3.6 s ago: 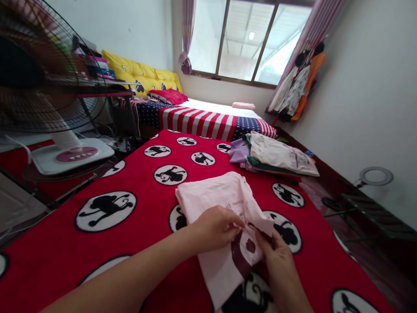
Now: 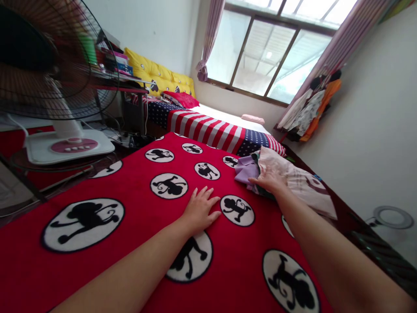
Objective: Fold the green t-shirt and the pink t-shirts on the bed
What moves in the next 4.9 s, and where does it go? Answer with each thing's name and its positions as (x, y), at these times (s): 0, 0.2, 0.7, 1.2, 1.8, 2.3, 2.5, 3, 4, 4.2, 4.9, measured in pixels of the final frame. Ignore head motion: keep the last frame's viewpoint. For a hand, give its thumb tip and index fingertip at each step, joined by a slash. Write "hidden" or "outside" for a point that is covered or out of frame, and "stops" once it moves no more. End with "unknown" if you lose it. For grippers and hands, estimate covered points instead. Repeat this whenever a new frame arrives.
pink t-shirt with maroon print: (295, 180) (295, 180) (279, 162) (171, 166) (167, 173) (167, 173) (167, 173) hidden hidden hidden hidden
green t-shirt: (257, 160) (259, 163) (267, 132) (131, 166) (131, 172) (131, 172) (131, 172) hidden hidden hidden hidden
lavender patterned shirt: (246, 170) (250, 171) (253, 155) (104, 183) (100, 186) (100, 186) (100, 186) (100, 186) (100, 186) (100, 186) hidden
cream shirt with yellow print: hidden hidden hidden (279, 180) (283, 177) (284, 90) (191, 90) (169, 166) (99, 140) (7, 139) (129, 202)
navy and orange striped shirt: hidden hidden hidden hidden hidden (261, 148) (200, 145) (211, 180) stops
left hand: (221, 212)/(221, 199) (220, 212)/(220, 198) (202, 174)/(190, 159) (175, 163)/(164, 146) (173, 170)/(165, 153) (168, 162)/(159, 149) (132, 155)/(124, 140) (141, 158)/(138, 152) (102, 86)/(92, 89) unknown
right hand: (251, 176)/(264, 167) (263, 177)/(272, 170) (272, 149)/(281, 139) (168, 196)/(169, 185) (267, 176)/(274, 170) (284, 111)/(294, 99) (213, 139)/(217, 120) (177, 208)/(181, 190) (187, 210)/(188, 208) (187, 211)/(187, 208) (191, 208)/(192, 202)

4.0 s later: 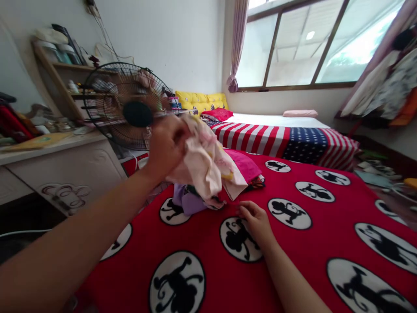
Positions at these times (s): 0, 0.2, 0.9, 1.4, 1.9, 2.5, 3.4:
cream shirt with yellow print: (205, 161) (183, 164) (203, 196) (191, 214) stops
magenta shirt: (241, 163) (241, 163) (241, 163) (237, 171) (229, 152) (205, 176) (160, 220)
beige and orange patterned shirt: hidden hidden hidden hidden (253, 178) (253, 178) (190, 149)
left hand: (194, 134)/(188, 136) (140, 131)/(144, 130) (212, 182)/(216, 183) (226, 165)/(228, 163) (213, 109)/(212, 110) unknown

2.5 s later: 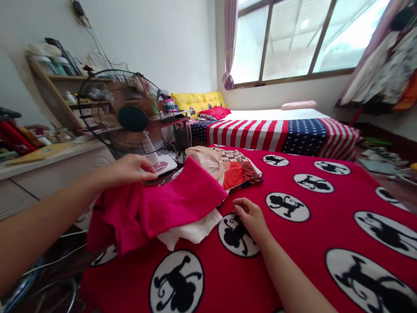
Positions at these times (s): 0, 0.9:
magenta shirt: (195, 174) (153, 221)
beige and orange patterned shirt: (225, 167) (173, 149)

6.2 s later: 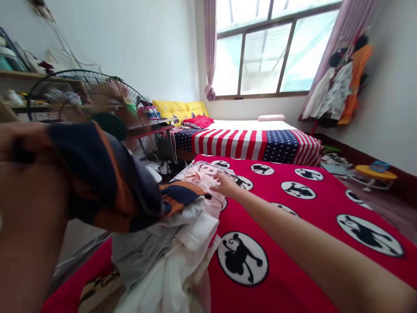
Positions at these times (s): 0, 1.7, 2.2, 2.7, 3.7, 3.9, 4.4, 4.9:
pink t-shirt with maroon print: (205, 187) (174, 189) (178, 208) (180, 213) (184, 221) (189, 221) (186, 221) (193, 223)
pale pink printed t-shirt: hidden (215, 114) (194, 169) (192, 189) (218, 168) (213, 163) (207, 197) (199, 170)
right hand: (212, 188)/(214, 183) (240, 85)/(237, 85) (177, 133)/(182, 145) (208, 169)/(212, 168) (222, 111)/(223, 109) (203, 118)/(209, 120) unknown

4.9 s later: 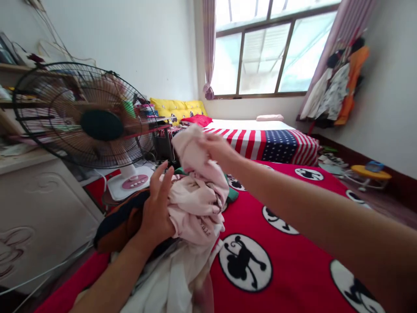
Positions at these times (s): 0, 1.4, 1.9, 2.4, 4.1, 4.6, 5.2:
pink t-shirt with maroon print: (194, 226) hidden (160, 177) stops
pale pink printed t-shirt: (202, 170) (198, 199) stops
green t-shirt: (231, 196) (188, 156) (194, 212) (191, 217) stops
lavender patterned shirt: hidden hidden (216, 169) hidden (242, 167) (228, 166) (209, 163)
right hand: (196, 135)/(192, 146) (168, 98)/(175, 109) (209, 180)/(214, 174) unknown

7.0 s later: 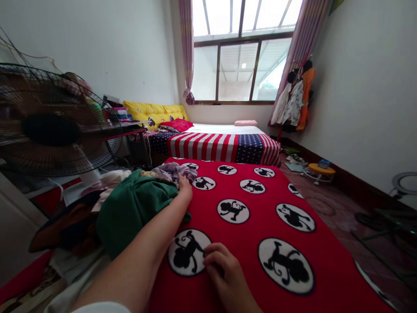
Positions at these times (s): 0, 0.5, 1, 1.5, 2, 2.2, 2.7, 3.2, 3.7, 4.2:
pink t-shirt with maroon print: (111, 183) (111, 183) (111, 183) (111, 183) (128, 219) (130, 220) (133, 221) (143, 217) (144, 215) (129, 209)
pale pink printed t-shirt: hidden hidden hidden (133, 186) (120, 190) (119, 191) (125, 192) (150, 192) (164, 196) (154, 193)
green t-shirt: (134, 207) (134, 207) (143, 215) (165, 240) (160, 243) (160, 243) (164, 241) (223, 201) (234, 232) (235, 235)
left hand: (199, 189)/(197, 183) (208, 214)/(209, 205) (127, 196)/(129, 191) (173, 218)/(173, 218) (128, 211)/(129, 202) (130, 215)/(130, 209) (132, 216)/(129, 212) (127, 209)/(122, 207) (163, 194)/(163, 184) (216, 218)/(211, 202)
right hand: (211, 267)/(204, 270) (209, 265)/(204, 270) (207, 267)/(203, 272) (207, 263)/(204, 268) (206, 267)/(203, 271) (195, 250)/(195, 251) (148, 186)/(152, 189) (266, 176)/(257, 172) (272, 230)/(279, 227) (269, 232)/(279, 222)

